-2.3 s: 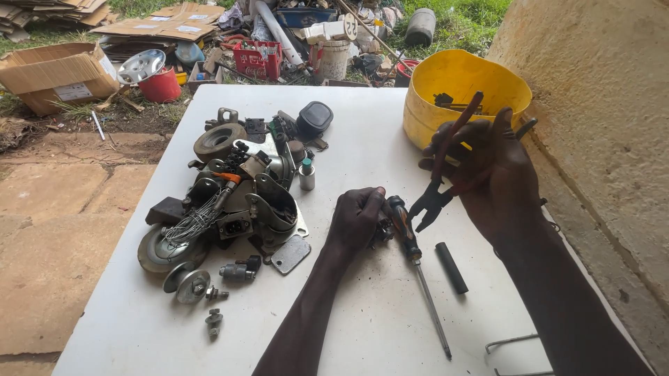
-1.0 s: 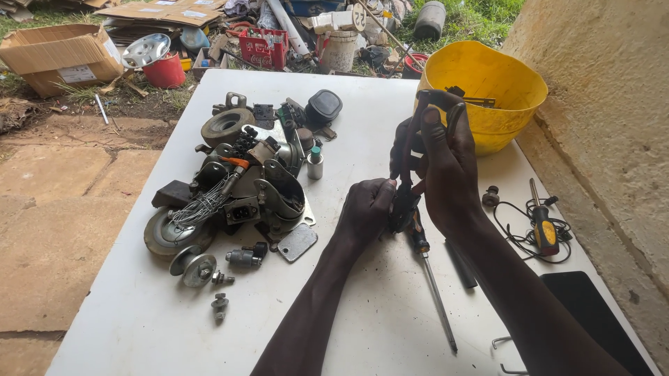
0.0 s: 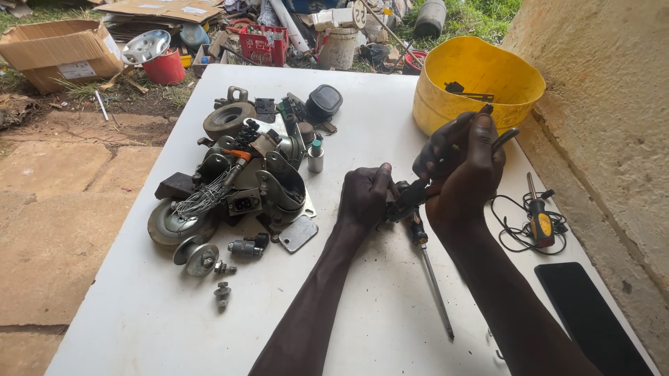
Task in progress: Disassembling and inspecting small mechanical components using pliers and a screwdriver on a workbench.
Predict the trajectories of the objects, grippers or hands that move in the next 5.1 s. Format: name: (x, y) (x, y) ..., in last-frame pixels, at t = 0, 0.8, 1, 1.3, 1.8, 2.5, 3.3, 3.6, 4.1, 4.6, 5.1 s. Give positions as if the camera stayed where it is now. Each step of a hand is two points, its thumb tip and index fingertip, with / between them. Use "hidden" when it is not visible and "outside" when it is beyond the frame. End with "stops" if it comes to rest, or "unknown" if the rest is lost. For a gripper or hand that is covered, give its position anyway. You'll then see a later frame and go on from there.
red-handled pliers: (431, 188) (448, 199) (456, 201) (465, 205) (473, 200) (487, 234) (441, 283) (443, 270) (416, 243) (435, 264) (446, 271)
small dark mechanical component with metal washer: (389, 209) (389, 214) (387, 214) (395, 215) (391, 213) (378, 211) (374, 197) (362, 190) (370, 189) (346, 174) (366, 178)
round black knob with metal center: hidden hidden hidden hidden hidden hidden (368, 215) (359, 211) (356, 202) (352, 194) (373, 199)
round black knob with metal center: hidden hidden hidden hidden hidden hidden (379, 210) (372, 206) (369, 196) (366, 186) (387, 190)
left hand: (386, 167)/(396, 199) (392, 168)/(402, 202) (387, 168)/(398, 202) (392, 169)/(399, 203) (390, 169)/(400, 202) (393, 188)/(393, 202) (369, 178)/(379, 181) (353, 174)/(364, 180) (365, 184)/(367, 182) (347, 182)/(352, 167) (367, 189)/(370, 169)
right hand: (485, 113)/(454, 129) (508, 132)/(476, 144) (507, 147)/(482, 154) (519, 146)/(490, 156) (515, 143)/(477, 131) (491, 197)/(468, 194) (438, 297)/(437, 311) (433, 287)/(433, 322) (400, 277)/(380, 289) (427, 290)/(431, 283) (415, 264)/(411, 238)

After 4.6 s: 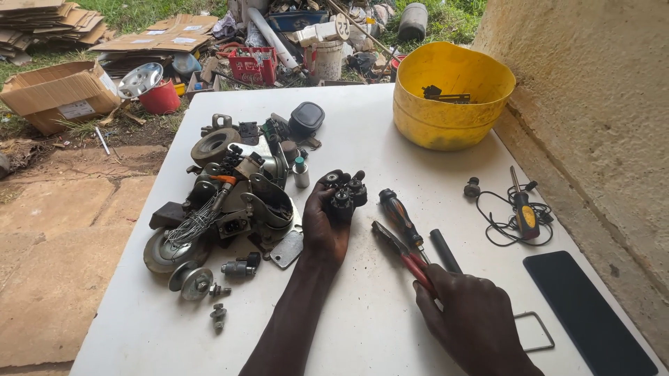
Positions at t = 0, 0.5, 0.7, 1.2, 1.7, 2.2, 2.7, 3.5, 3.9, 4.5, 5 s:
red-handled pliers: (412, 262) (404, 267) (399, 291) (399, 291) (399, 291) (399, 291) (399, 291) (416, 270) (390, 290) (388, 281) (393, 268)
small dark mechanical component with metal washer: (333, 183) (353, 185) (368, 186) (365, 210) (338, 211) (389, 220) (370, 214) (355, 219) (354, 217) (357, 220) (361, 214)
round black knob with metal center: (342, 202) (361, 205) (375, 210) (385, 229) (402, 217) (255, 268) (273, 278) stops
round black knob with metal center: (356, 192) (377, 194) (389, 199) (387, 208) (423, 217) (276, 273) (298, 278) stops
left hand: (335, 190)/(338, 176) (354, 195)/(355, 176) (368, 194)/(368, 172) (358, 177)/(378, 206) (318, 170)/(353, 212) (339, 179)/(362, 215) (347, 179)/(372, 210) (313, 178)/(362, 186) (315, 181)/(367, 192) (324, 181)/(367, 200) (335, 180)/(377, 204)
right hand: (422, 288)/(426, 281) (404, 264)/(399, 238) (362, 236)/(400, 166) (358, 242)/(371, 201) (393, 225)/(386, 206) (276, 286)/(233, 274) (289, 281)/(268, 254) (414, 280)/(448, 302) (402, 292)/(384, 314) (399, 277)/(382, 306) (397, 278)/(388, 297)

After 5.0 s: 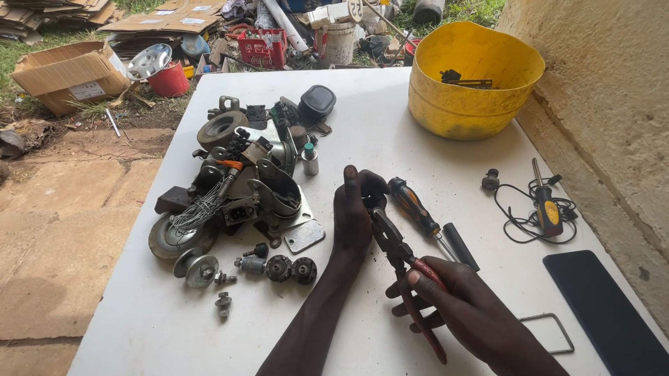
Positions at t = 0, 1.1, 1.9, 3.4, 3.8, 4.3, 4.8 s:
red-handled pliers: (408, 265) (414, 255) (420, 251) (430, 247) (427, 244) (415, 246) (436, 236)
small dark mechanical component with metal washer: (372, 205) (370, 198) (378, 201) (385, 200) (384, 196) (371, 195) (385, 185)
left hand: (346, 168)/(389, 195) (346, 170)/(388, 190) (370, 170)/(391, 208) (374, 166)/(395, 204) (370, 163)/(386, 202) (350, 172)/(379, 198) (379, 173)/(400, 182)
right hand: (409, 273)/(398, 292) (413, 253)/(408, 279) (417, 256)/(412, 287) (431, 258)/(422, 275) (421, 252)/(429, 277) (412, 253)/(402, 275) (440, 235)/(422, 262)

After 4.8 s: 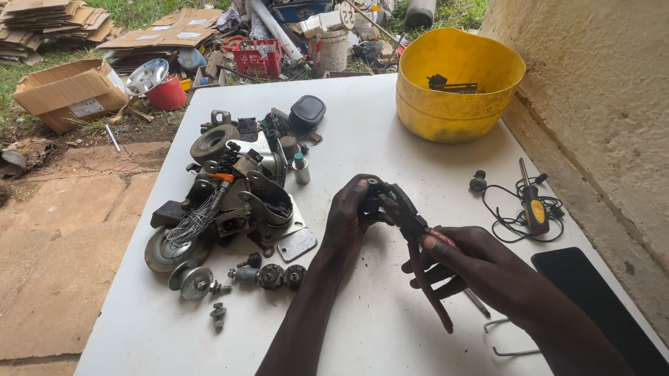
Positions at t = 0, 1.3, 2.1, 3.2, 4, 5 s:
red-handled pliers: (421, 240) (404, 254) (392, 255) (399, 270) (383, 262) (395, 275)
small dark mechanical component with metal washer: (372, 192) (373, 205) (361, 203) (367, 207) (359, 206) (362, 210)
left hand: (365, 181)/(387, 188) (363, 178)/(385, 209) (330, 173)/(371, 204) (339, 177)/(382, 212) (328, 177)/(368, 205) (344, 176)/(374, 219)
right hand: (424, 239)/(409, 266) (414, 250)/(408, 272) (395, 257)/(395, 284) (407, 266)/(392, 294) (394, 266)/(379, 281) (409, 261)/(423, 299)

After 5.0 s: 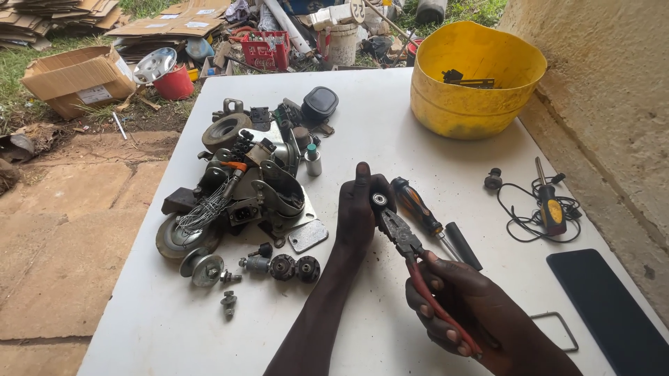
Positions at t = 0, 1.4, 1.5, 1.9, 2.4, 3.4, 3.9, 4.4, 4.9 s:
red-handled pliers: (418, 263) (407, 258) (410, 257) (406, 261) (439, 238) (430, 259) stops
small dark mechanical component with metal washer: (379, 200) (374, 197) (374, 196) (370, 195) (363, 195) (392, 208) (405, 216) (402, 212) (401, 205)
left hand: (362, 164)/(391, 209) (358, 164)/(380, 201) (354, 164)/(383, 198) (347, 162)/(380, 195) (335, 164)/(369, 180) (379, 170)/(400, 156) (395, 183)/(418, 181) (399, 175)/(426, 197) (395, 195)/(419, 182)
right hand: (426, 253)/(440, 290) (414, 246)/(415, 289) (418, 243)/(418, 283) (411, 249)/(414, 299) (433, 245)/(438, 282) (414, 219)/(416, 207) (394, 230)/(400, 215) (392, 226)/(393, 211) (390, 228)/(393, 212)

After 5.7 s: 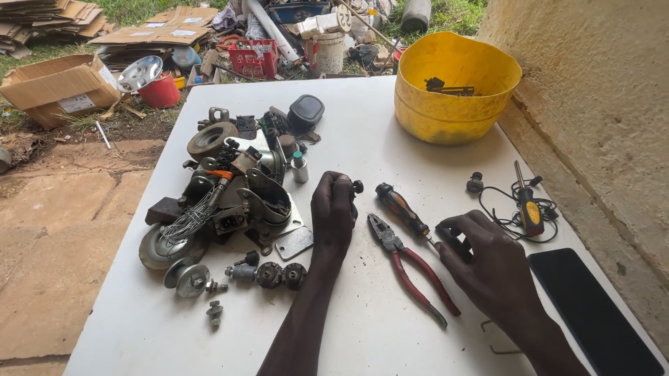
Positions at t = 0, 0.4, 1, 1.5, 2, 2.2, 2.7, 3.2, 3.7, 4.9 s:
red-handled pliers: (403, 260) (401, 261) (415, 261) (422, 225) (404, 236) (406, 232) (424, 222) (403, 235) (404, 240) (397, 263)
small dark mechanical component with metal washer: (354, 191) (353, 200) (354, 204) (355, 189) (354, 191) (357, 191) (351, 192) (347, 190) (346, 189) (339, 193)
left hand: (344, 180)/(350, 191) (334, 170)/(352, 209) (341, 173)/(346, 206) (341, 168)/(352, 197) (338, 167)/(354, 202) (340, 167)/(358, 202) (330, 161)/(353, 203) (321, 159)/(347, 199) (325, 164)/(343, 199) (326, 179)/(350, 175)
right hand: (439, 247)/(440, 236) (397, 275)/(407, 264) (416, 282)/(412, 271) (426, 251)/(424, 209) (411, 242)/(413, 201) (426, 258)/(417, 203) (432, 246)/(435, 186) (421, 249)/(408, 205) (422, 252)/(410, 214) (398, 274)/(405, 254)

